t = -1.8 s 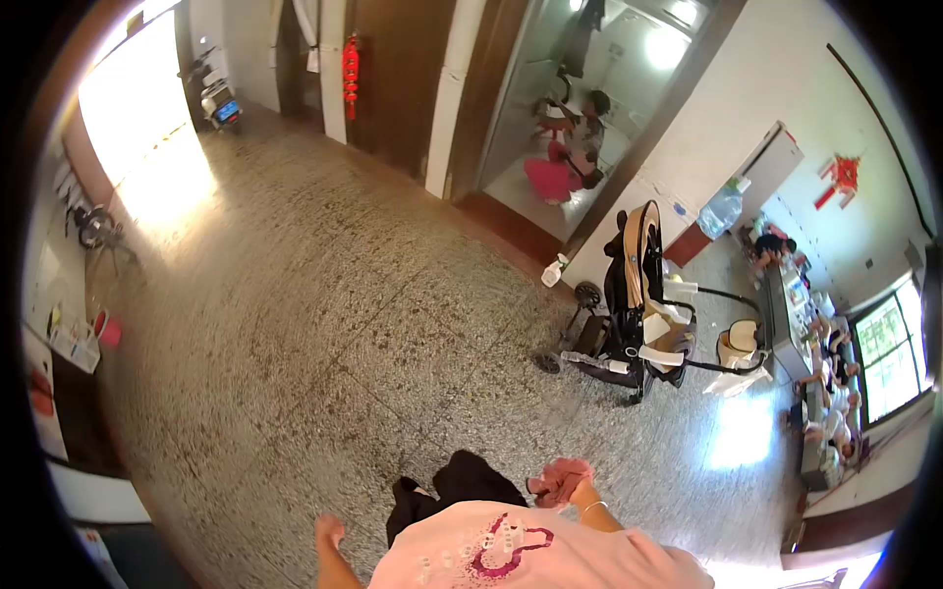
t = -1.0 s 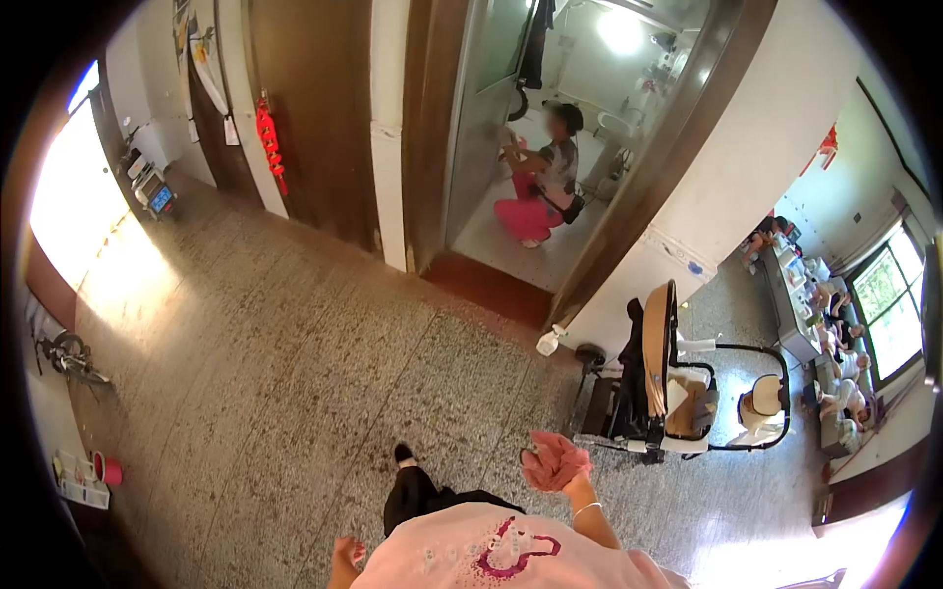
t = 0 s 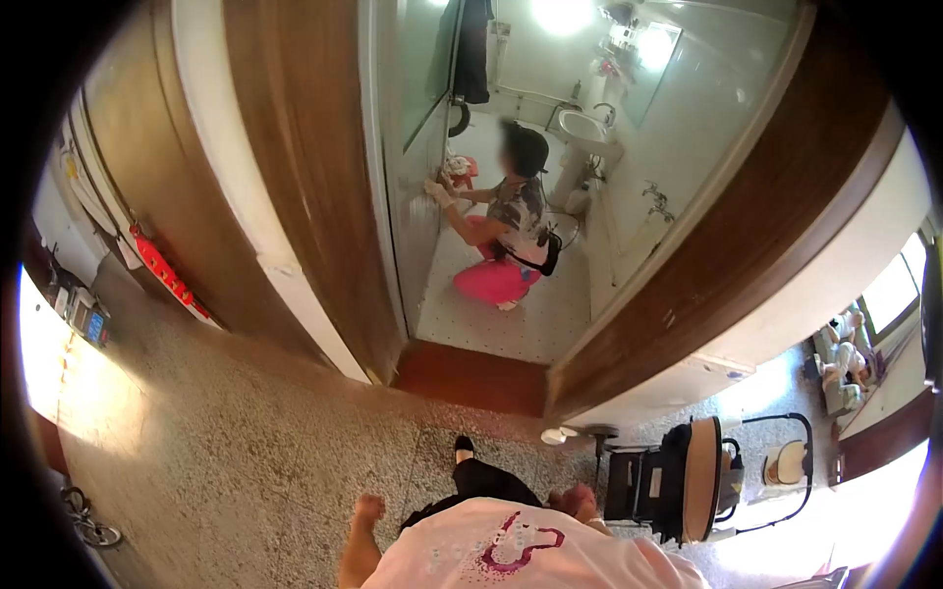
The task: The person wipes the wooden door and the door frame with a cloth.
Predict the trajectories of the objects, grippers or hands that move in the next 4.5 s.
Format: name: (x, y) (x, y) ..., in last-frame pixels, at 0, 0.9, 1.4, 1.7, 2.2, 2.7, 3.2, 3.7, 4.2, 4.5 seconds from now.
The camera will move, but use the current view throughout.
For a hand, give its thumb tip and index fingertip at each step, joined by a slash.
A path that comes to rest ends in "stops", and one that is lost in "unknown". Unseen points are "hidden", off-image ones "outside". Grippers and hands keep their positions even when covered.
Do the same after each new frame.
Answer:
pink cloth: (576, 499) (545, 423) (533, 405) (536, 410) (537, 409) (551, 408) (550, 405) (545, 398) (540, 392) (544, 399)
left hand: (381, 496)/(384, 501) (348, 437)/(351, 439) (353, 437)/(358, 439) (352, 446)/(360, 449) (360, 456)/(366, 458) (370, 453)/(376, 457) (381, 462)/(385, 461) (385, 471)/(379, 470) (364, 276)/(371, 271) (532, 150)/(562, 169)
right hand: (558, 500)/(566, 496) (536, 419)/(541, 414) (523, 412)/(531, 411) (524, 415)/(533, 414) (533, 423)/(534, 413) (542, 422)/(543, 411) (543, 417)/(545, 406) (526, 391)/(535, 391) (531, 398)/(537, 397) (540, 409)/(548, 405)

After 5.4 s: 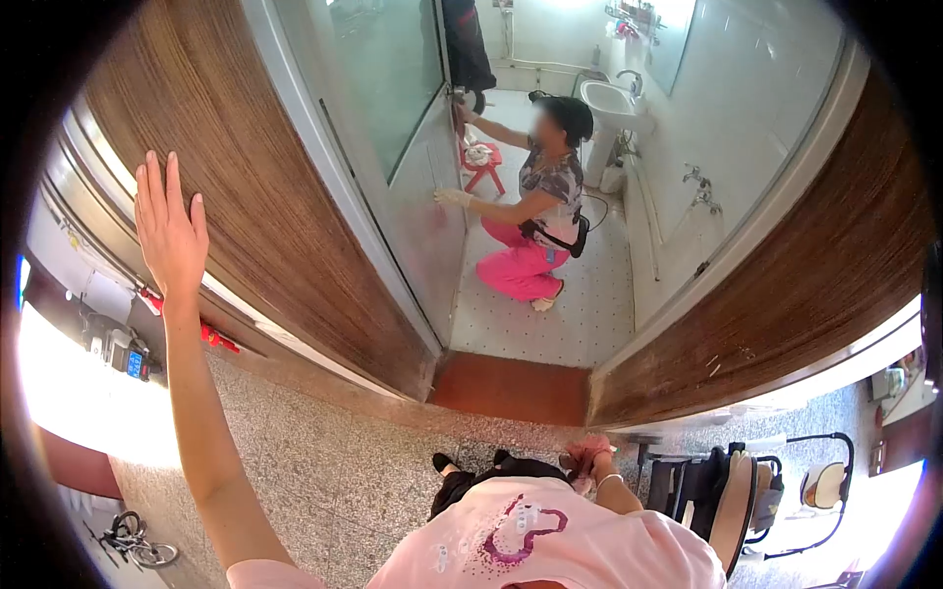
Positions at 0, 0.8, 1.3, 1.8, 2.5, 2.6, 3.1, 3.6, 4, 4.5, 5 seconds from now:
pink cloth: (586, 456) (587, 466) (583, 451) (582, 446) (580, 452) (577, 449) (397, 231) (124, 120) (115, 125) (129, 51) (179, 129)
left hand: (190, 187)/(173, 149) (196, 181)/(174, 148) (190, 192)/(167, 154) (190, 194)/(168, 156) (195, 188)/(178, 152) (195, 191)/(179, 153) (213, 242)/(180, 232) (245, 264)/(214, 247) (251, 268)/(222, 251) (254, 268)/(231, 250) (246, 268)/(212, 253)
right hand: (566, 456)/(581, 455) (584, 447)/(586, 457) (576, 428)/(570, 435) (564, 436)/(575, 439) (555, 449)/(571, 451) (554, 444)/(569, 446) (379, 279)/(391, 238) unknown

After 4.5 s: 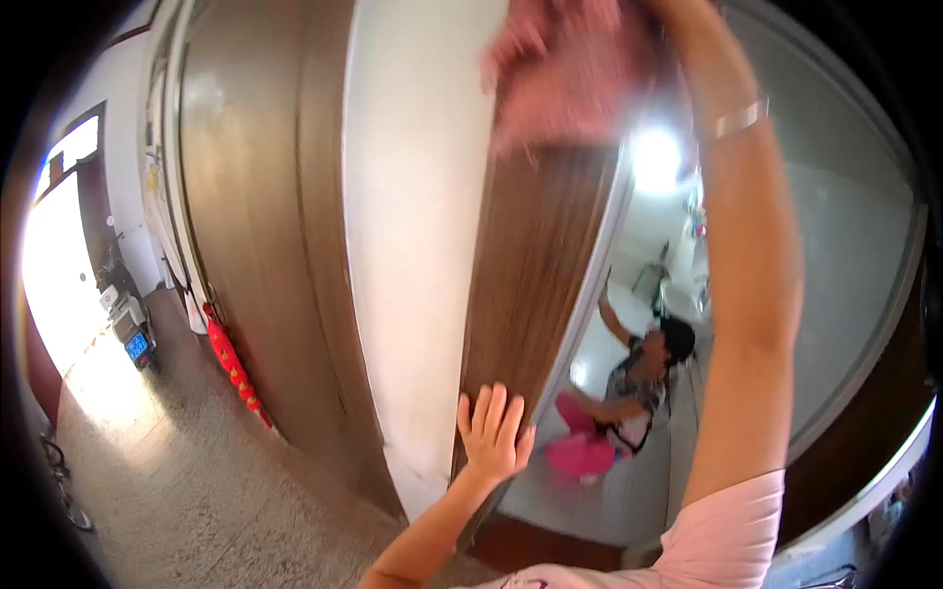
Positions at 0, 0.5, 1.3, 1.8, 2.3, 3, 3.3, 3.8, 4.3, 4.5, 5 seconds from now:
pink cloth: (567, 71) (536, 226) (563, 453) (535, 417) (553, 499) (433, 335) (443, 356) (485, 526) (555, 454) (547, 410) (528, 454)
left hand: (529, 426)/(512, 398) (531, 426)/(506, 396) (527, 428)/(495, 400) (525, 430)/(490, 399) (532, 457)/(503, 429) (474, 373)/(442, 329) (490, 436)/(481, 412) (487, 521)/(469, 508) (491, 500)/(493, 485) (499, 472)/(482, 449) (549, 407)/(528, 376)
right hand: outside (601, 165)/(611, 129) (551, 411)/(555, 391) (508, 420)/(509, 408) (553, 480)/(550, 481) (619, 501)/(609, 503) (619, 507)/(609, 510) (577, 527)/(573, 507) (538, 493)/(549, 458) (515, 463)/(540, 415) (527, 439)/(525, 432)

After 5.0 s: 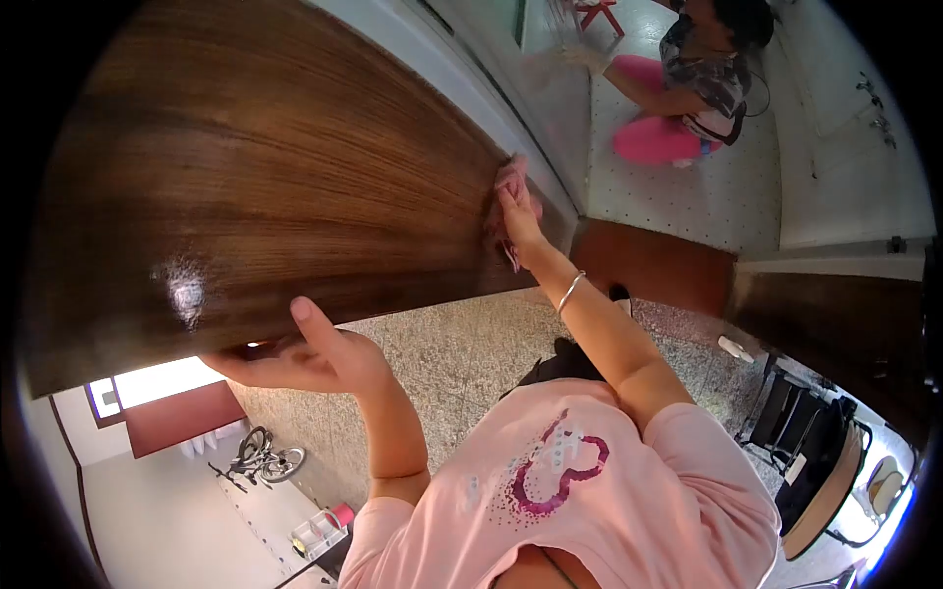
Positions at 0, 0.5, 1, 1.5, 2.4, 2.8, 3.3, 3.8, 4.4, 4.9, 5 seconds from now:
pink cloth: (508, 206) (479, 117) (501, 135) (452, 92) (464, 110) (401, 63) (428, 70) (424, 76) (418, 73) (393, 53) (394, 55)
left hand: (287, 303)/(195, 340) (295, 277)/(195, 331) (294, 272)/(199, 343) (291, 266)/(202, 343) (287, 270)/(209, 355) (285, 267)/(204, 352) (270, 256)/(194, 345) (272, 264)/(194, 349) (268, 255)/(196, 340) stops
right hand: (493, 188)/(497, 173) (456, 175)/(464, 131) (482, 178)/(477, 144) (449, 132)/(433, 94) (476, 131)/(472, 76) (430, 94)/(412, 34) (440, 83)/(404, 42) (436, 85)/(397, 44) (436, 80)/(393, 44) (424, 54)/(378, 32) (425, 53)/(379, 34)

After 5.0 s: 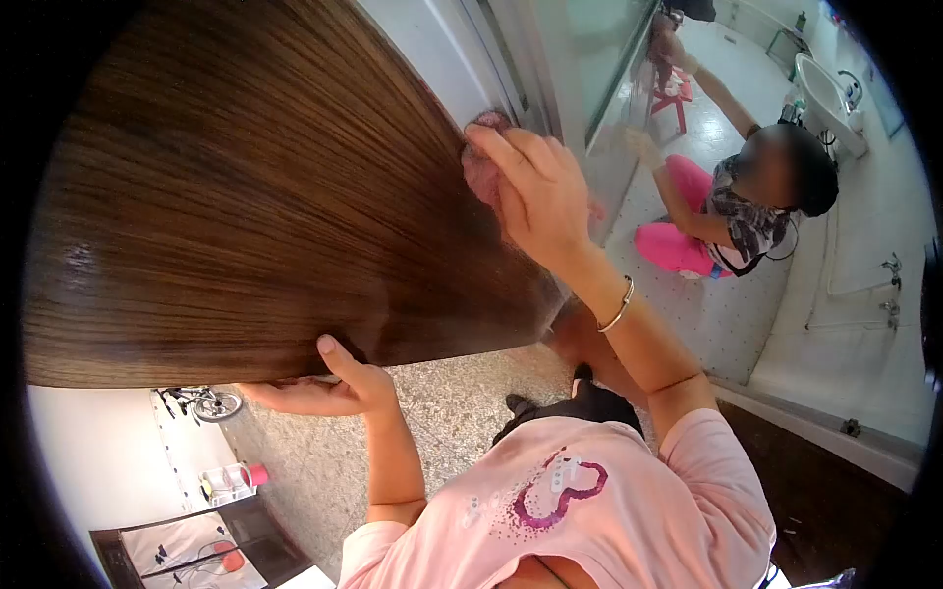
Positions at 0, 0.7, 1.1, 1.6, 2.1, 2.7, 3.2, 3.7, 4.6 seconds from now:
pink cloth: (485, 165) (434, 75) (511, 188) (560, 296) (571, 317) (505, 199) (503, 187) (505, 198) (609, 331)
left hand: (320, 335)/(230, 370) (318, 344)/(229, 378) (331, 358)/(248, 381) (339, 361)/(264, 370) (331, 368)/(263, 375) (332, 369)/(272, 378) (337, 375)/(267, 392) (336, 377)/(269, 389) (334, 368)/(262, 386)
right hand: (513, 174)/(481, 138) (466, 80)/(456, 46) (518, 163)/(516, 143) (572, 266)/(570, 260) (603, 310)/(597, 295) (518, 143)/(534, 136) (517, 134)/(540, 132) (522, 140)/(542, 140) (616, 295)/(619, 291)

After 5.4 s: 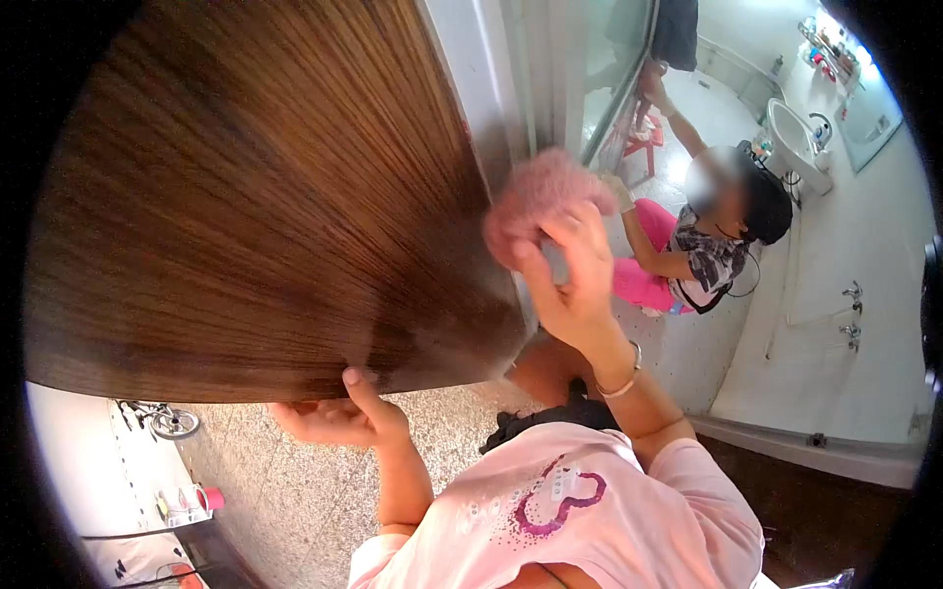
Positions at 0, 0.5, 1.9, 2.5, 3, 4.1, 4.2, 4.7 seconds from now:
pink cloth: (538, 203) (515, 144) (475, 178) (464, 195) (404, 139) hidden hidden hidden
left hand: (350, 373)/(265, 394) (342, 372)/(268, 393) (342, 365)/(270, 389) (340, 382)/(270, 407) (337, 384)/(271, 408) (360, 374)/(301, 379) (345, 378)/(286, 387) (344, 372)/(278, 383)
right hand: (519, 246)/(532, 212) (493, 177)/(482, 132) (463, 150)/(450, 105) (461, 173)/(445, 123) (413, 90)/(399, 52) unknown

